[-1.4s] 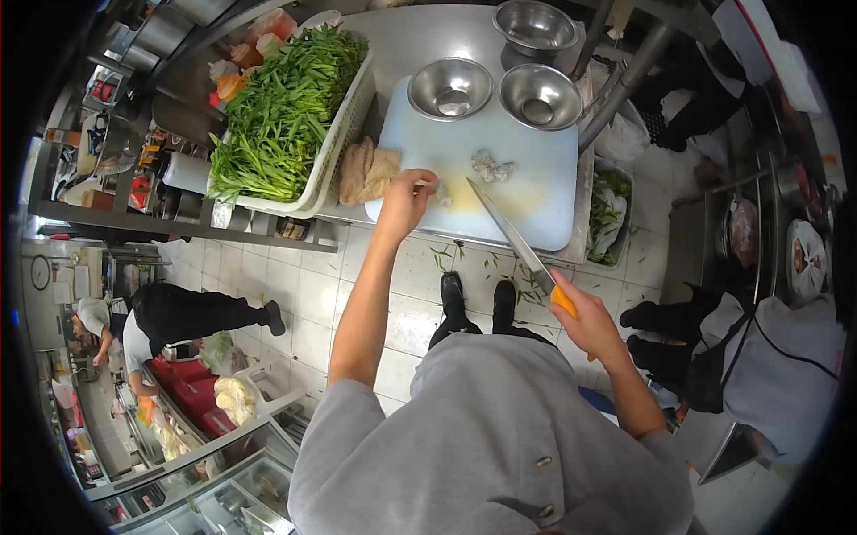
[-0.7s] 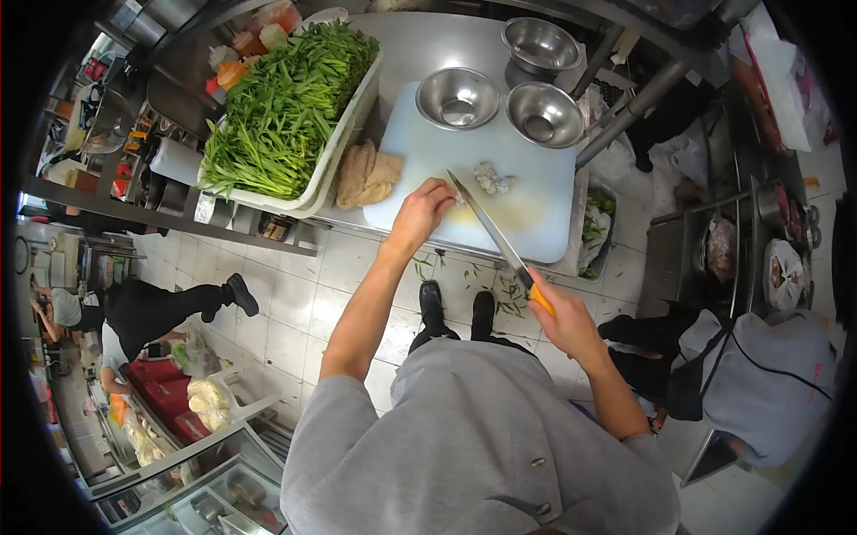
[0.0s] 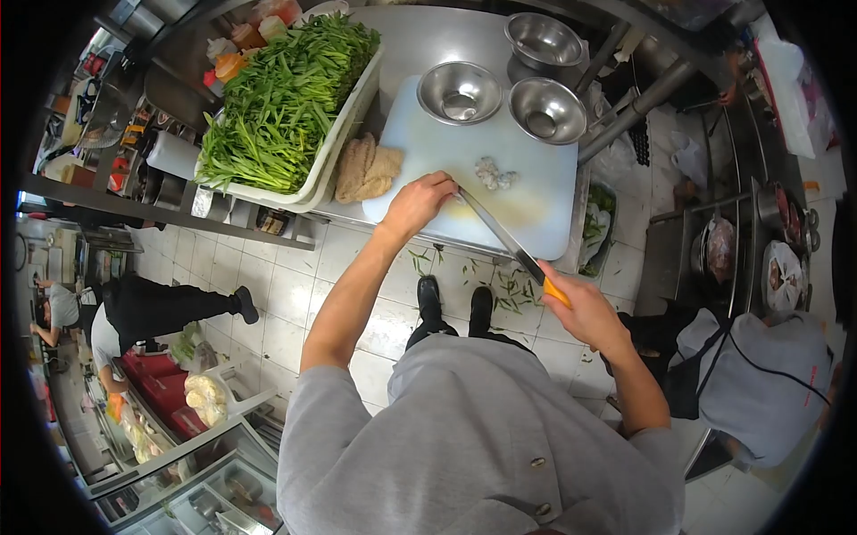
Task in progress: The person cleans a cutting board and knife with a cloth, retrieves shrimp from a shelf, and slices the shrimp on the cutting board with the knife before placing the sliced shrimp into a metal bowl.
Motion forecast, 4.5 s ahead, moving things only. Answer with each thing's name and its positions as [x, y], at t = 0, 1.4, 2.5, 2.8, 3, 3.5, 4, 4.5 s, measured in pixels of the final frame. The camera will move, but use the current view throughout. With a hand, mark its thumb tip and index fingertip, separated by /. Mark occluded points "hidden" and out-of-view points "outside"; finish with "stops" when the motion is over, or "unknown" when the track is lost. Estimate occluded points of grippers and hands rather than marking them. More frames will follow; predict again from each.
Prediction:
chef's knife with orange handle: [512, 245] [507, 231] [467, 220] [484, 229] [484, 234] [497, 275] [557, 306] [495, 254]
left hand: [450, 196]/[453, 192] [430, 206]/[436, 198] [433, 206]/[441, 200] [424, 189]/[424, 182] [445, 178]/[447, 172] [455, 179]/[456, 179] [469, 185]/[466, 174] [444, 190]/[443, 178]
right hand: [546, 302]/[541, 260] [532, 291]/[533, 250] [493, 274]/[489, 236] [518, 288]/[509, 250] [514, 297]/[503, 263] [529, 342]/[522, 309] [577, 373]/[581, 337] [518, 310]/[520, 272]

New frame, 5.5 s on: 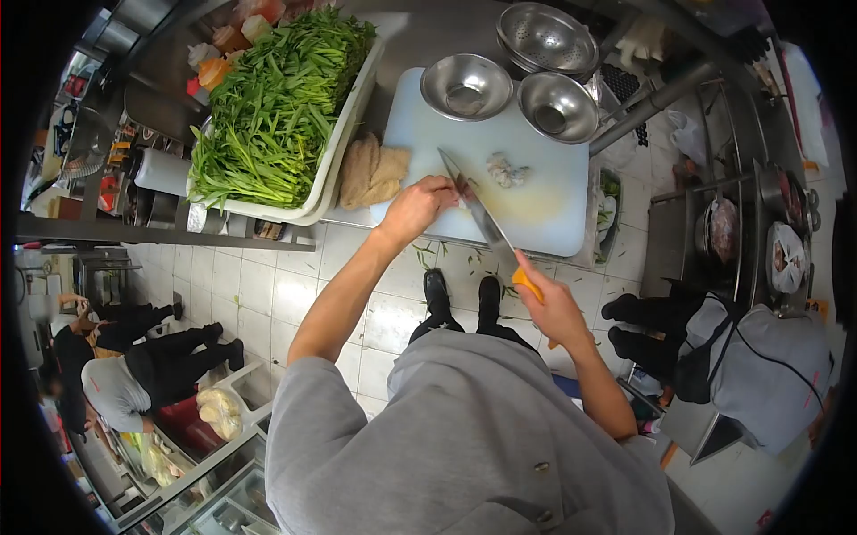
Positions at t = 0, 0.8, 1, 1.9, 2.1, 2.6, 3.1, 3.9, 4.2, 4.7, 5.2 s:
chef's knife with orange handle: [493, 230] [511, 252] [516, 283] [490, 262] [506, 250] [513, 264] [515, 263] [517, 253] [565, 253] [601, 267] [531, 253]
bunch of raw shrimp pieces: [461, 202] [476, 190] [473, 189] [478, 186] [478, 186] hidden hidden [453, 198] [476, 185] [479, 184] [450, 207]
small pale shrimp piece: hidden hidden hidden hidden hidden hidden [516, 149] [516, 149] [517, 149] [537, 151] [537, 151]
left hand: [450, 205]/[455, 200] [469, 190]/[475, 188] [472, 181]/[483, 183] [492, 150]/[490, 138] [490, 143]/[487, 134] [508, 167]/[503, 158] [507, 171]/[509, 163] [456, 210]/[450, 191] [473, 189]/[469, 173] [517, 156]/[507, 145] [443, 217]/[451, 205]
right hand: [519, 290]/[520, 251] [541, 317]/[526, 287] [560, 358]/[550, 328] [522, 324]/[519, 290] [528, 306]/[527, 275] [525, 312]/[528, 279] [526, 312]/[530, 279] [537, 311]/[541, 275] [578, 318]/[587, 283] [601, 339]/[610, 310] [556, 317]/[560, 278]

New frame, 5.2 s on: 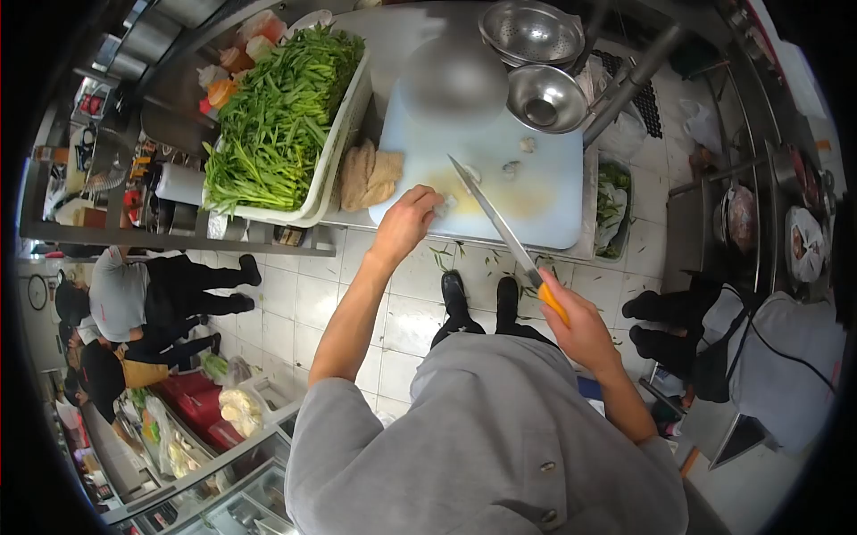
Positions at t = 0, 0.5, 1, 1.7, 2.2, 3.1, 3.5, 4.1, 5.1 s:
chef's knife with orange handle: [514, 243] [490, 253] [482, 243] [493, 228] [481, 216] [479, 237] [470, 234] [515, 219] [506, 237]
bunch of raw shrimp pieces: [445, 205] [447, 208] [449, 207] [450, 204] [454, 202] [450, 207] [446, 206] [464, 189] [471, 198]
left hand: [434, 214]/[440, 202] [436, 213]/[440, 203] [439, 211]/[439, 205] [444, 200]/[447, 194] [446, 201]/[451, 193] [436, 215]/[440, 207] [433, 214]/[439, 205] [450, 195]/[455, 180] [469, 205]/[469, 192]
right hand: [543, 309]/[545, 267] [526, 321]/[519, 280] [517, 306]/[508, 268] [531, 290]/[524, 250] [510, 269]/[507, 232] [519, 305]/[512, 265] [509, 303]/[499, 265] [544, 271]/[540, 232] [531, 313]/[532, 271]

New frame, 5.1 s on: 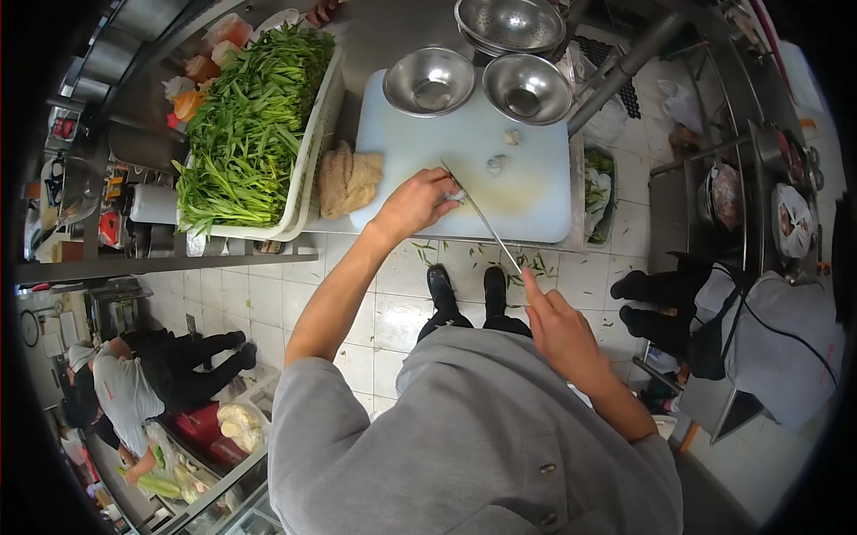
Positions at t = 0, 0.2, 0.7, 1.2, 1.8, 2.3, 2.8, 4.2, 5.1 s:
chef's knife with orange handle: [497, 238] [497, 242] [485, 215] [459, 192] [471, 220] [460, 200] [429, 164] [438, 180] [434, 160]
bunch of raw shrimp pieces: [455, 197] [455, 196] [448, 194] [446, 197] [441, 197] [436, 197] stops
left hand: [455, 205]/[455, 192] [454, 204]/[454, 194] [452, 205]/[449, 186] [448, 206]/[447, 189] [445, 204]/[443, 189] [441, 203]/[437, 189] [439, 203]/[432, 190] [433, 206]/[432, 196] [442, 204]/[436, 191]
right hand: [528, 314]/[527, 272] [527, 319]/[525, 276] [514, 281]/[513, 239] [487, 259]/[485, 221] [503, 287]/[499, 247] [498, 259]/[490, 218] [464, 218]/[457, 181] [481, 229]/[468, 193] [475, 207]/[463, 171]

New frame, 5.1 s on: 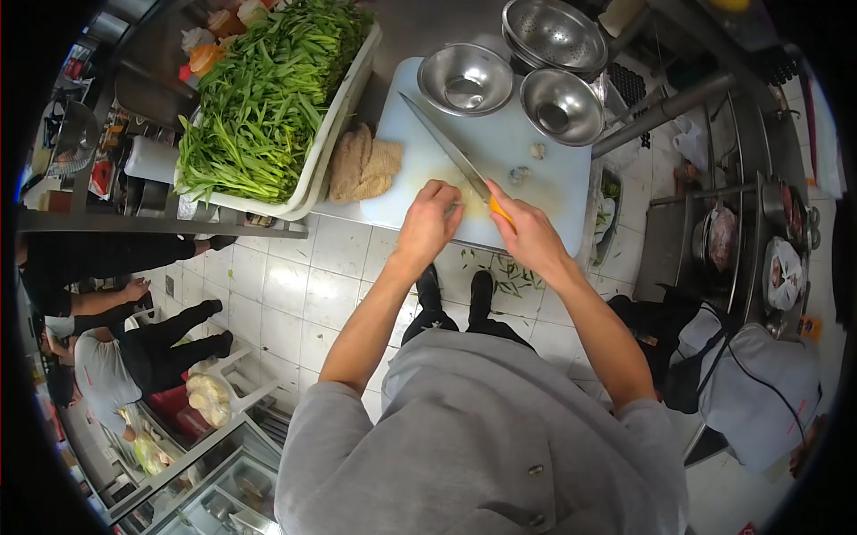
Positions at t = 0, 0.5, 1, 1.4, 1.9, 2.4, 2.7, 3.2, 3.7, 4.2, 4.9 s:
chef's knife with orange handle: [462, 162] [476, 181] [474, 202] [451, 166] [454, 179] [459, 194] [460, 182] [495, 212] [561, 280] [514, 262] [519, 225]
bunch of raw shrimp pieces: [454, 203] [462, 197] [460, 193] [458, 196] [457, 194] [454, 191] [453, 192] [473, 183] [470, 180] [467, 184] [465, 187]
left hand: [460, 207]/[457, 193] [462, 209]/[463, 200] [458, 204]/[461, 197] [458, 204]/[459, 197] [456, 203]/[458, 197] [449, 203]/[452, 197] [451, 203]/[456, 197] [493, 194]/[470, 149] [471, 159]/[467, 155] [475, 206]/[466, 168] [401, 188]/[399, 178]
right hand: [495, 217]/[490, 178] [510, 236]/[504, 200] [507, 257]/[502, 220] [484, 223]/[481, 186] [484, 245]/[482, 208] [491, 251]/[485, 215] [495, 233]/[487, 198] [520, 259]/[529, 236] [584, 343]/[586, 315] [531, 308]/[527, 285] [544, 288]/[545, 253]

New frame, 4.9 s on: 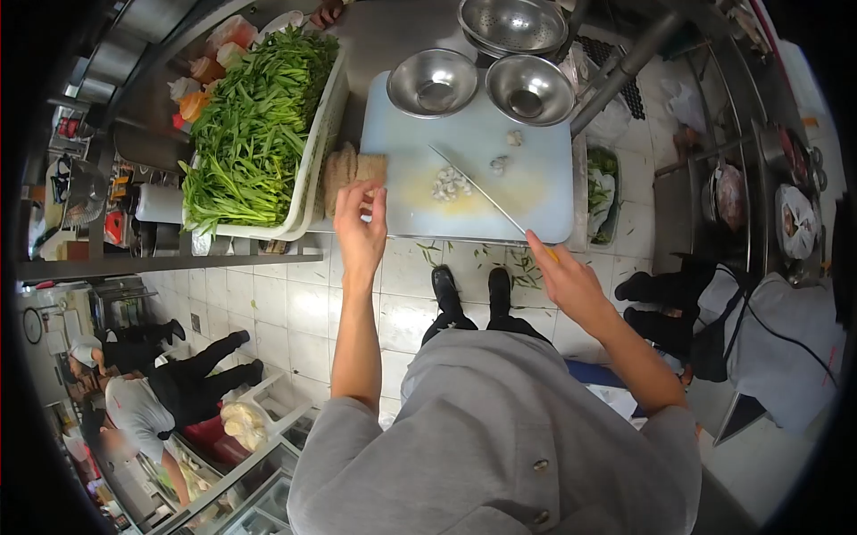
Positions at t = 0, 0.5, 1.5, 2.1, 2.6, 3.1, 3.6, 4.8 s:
chef's knife with orange handle: [502, 211] [492, 200] [506, 218] [525, 246] [526, 218] [526, 229] [565, 265] [467, 236]
bunch of raw shrimp pieces: [451, 185] [451, 185] [441, 192] [454, 192] [454, 192] [454, 190] [452, 191] [415, 187]
left hand: [383, 195]/[380, 186] [359, 236]/[356, 229] [446, 212]/[421, 191] [449, 183]/[415, 163] [424, 184]/[418, 164] [429, 170]/[418, 148] [455, 182]/[446, 161] [394, 182]/[402, 174]
right hand: [538, 270]/[531, 235] [544, 247]/[529, 213] [553, 259]/[539, 223] [564, 284]/[551, 251] [564, 266]/[555, 234] [566, 286]/[551, 259] [605, 330]/[597, 299] [496, 317]/[494, 275]

